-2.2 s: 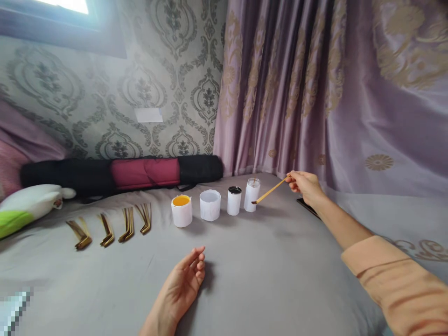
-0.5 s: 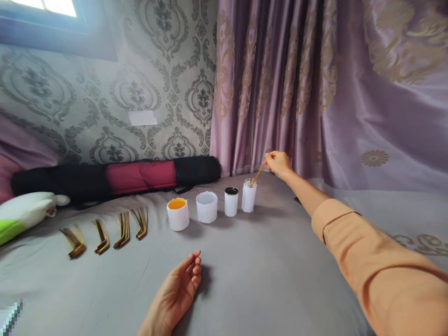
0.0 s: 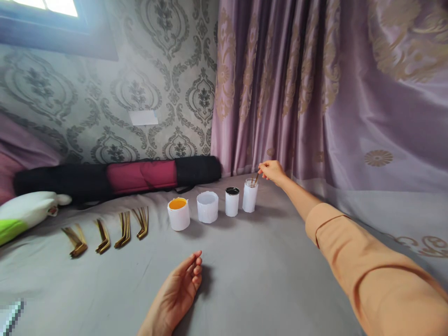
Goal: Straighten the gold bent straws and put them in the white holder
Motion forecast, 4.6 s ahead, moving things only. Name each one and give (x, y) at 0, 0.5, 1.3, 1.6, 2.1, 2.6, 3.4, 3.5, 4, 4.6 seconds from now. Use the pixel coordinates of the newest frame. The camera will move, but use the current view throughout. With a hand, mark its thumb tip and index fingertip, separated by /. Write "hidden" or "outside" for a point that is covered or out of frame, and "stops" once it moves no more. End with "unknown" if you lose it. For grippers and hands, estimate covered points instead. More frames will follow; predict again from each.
right hand: (259, 165)/(258, 169) (254, 172)/(254, 175) (254, 175)/(254, 178) (253, 172)/(254, 178) (254, 171)/(255, 177) (258, 173)/(258, 178) (248, 212)/(246, 217) (240, 216)/(238, 221) (220, 222)/(218, 230) (216, 226)/(215, 234)

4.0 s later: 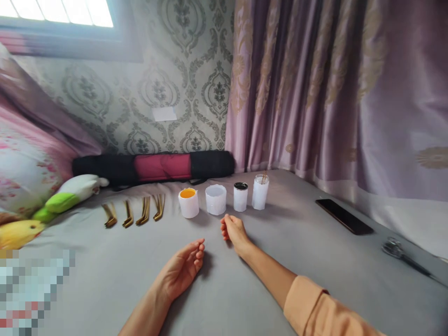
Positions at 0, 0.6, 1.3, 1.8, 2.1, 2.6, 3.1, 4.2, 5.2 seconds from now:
left hand: (201, 245)/(203, 241) (191, 234)/(192, 233) (159, 218)/(155, 218) (156, 213)/(156, 213) stops
right hand: (225, 215)/(222, 223) (221, 219)/(219, 225) (220, 219)/(218, 226) stops

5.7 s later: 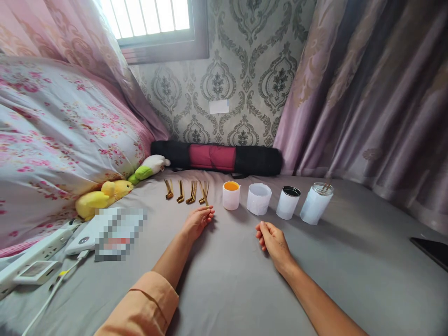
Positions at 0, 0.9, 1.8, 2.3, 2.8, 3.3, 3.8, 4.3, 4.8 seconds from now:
gold bent straw: (206, 198) (213, 208) (227, 203) (239, 207) (250, 218) (255, 227) (257, 228) (258, 227) (261, 227)
left hand: (212, 211)/(212, 207) (220, 225)/(221, 221) (227, 234)/(232, 229) (229, 237)/(238, 231) (229, 244)/(239, 236) (234, 250)/(244, 242) (236, 249)/(243, 243) (237, 244)/(240, 242) (237, 241)/(241, 240)
right hand: (260, 222)/(257, 230) (261, 223)/(256, 231) (255, 228)/(255, 231) (255, 227)/(254, 227) (250, 233)/(247, 226) (252, 230)/(248, 229) (254, 230)/(250, 231) (257, 227)/(253, 228) (259, 227)/(256, 227)

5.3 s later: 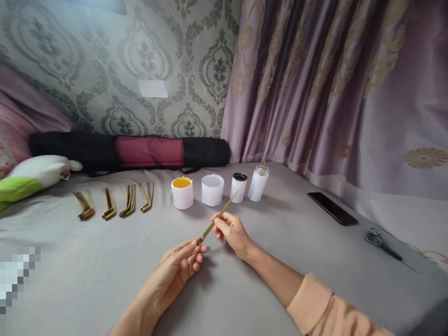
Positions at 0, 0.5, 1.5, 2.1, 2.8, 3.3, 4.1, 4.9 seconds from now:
gold bent straw: (218, 217) (216, 219) (217, 220) (221, 220) (266, 186) (283, 165) (284, 154) (267, 165)
right hand: (216, 219)/(213, 221) (214, 220)/(212, 223) (240, 190)/(236, 195) (242, 194)/(241, 198) (291, 168)/(289, 171) (310, 149)/(306, 151) (306, 136)/(299, 140) (276, 152)/(272, 156)

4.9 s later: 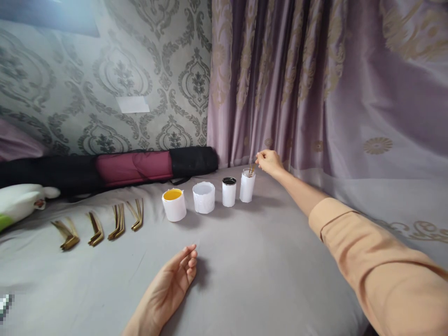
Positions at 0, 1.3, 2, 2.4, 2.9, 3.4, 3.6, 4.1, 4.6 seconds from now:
left hand: (191, 252)/(193, 246) (190, 252)/(194, 247) (190, 252)/(194, 247) (190, 252)/(194, 246) (188, 248)/(192, 245) (188, 249)/(191, 245) (190, 249)/(191, 245) (182, 240)/(183, 239) (158, 227)/(156, 228)
right hand: (258, 154)/(255, 158) (255, 164)/(253, 167) (257, 162)/(256, 166) (264, 170)/(261, 172) (234, 208)/(232, 211) (212, 216)/(210, 223) (212, 217)/(210, 224) stops

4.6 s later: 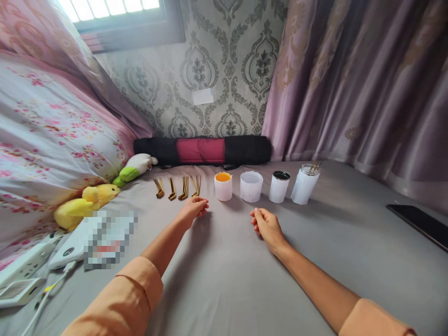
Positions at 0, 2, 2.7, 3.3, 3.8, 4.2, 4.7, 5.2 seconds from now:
gold bent straw: hidden hidden hidden (200, 184) (202, 186) (204, 187) (207, 191) (209, 197)
left hand: (209, 202)/(208, 202) (196, 196)/(196, 192) stops

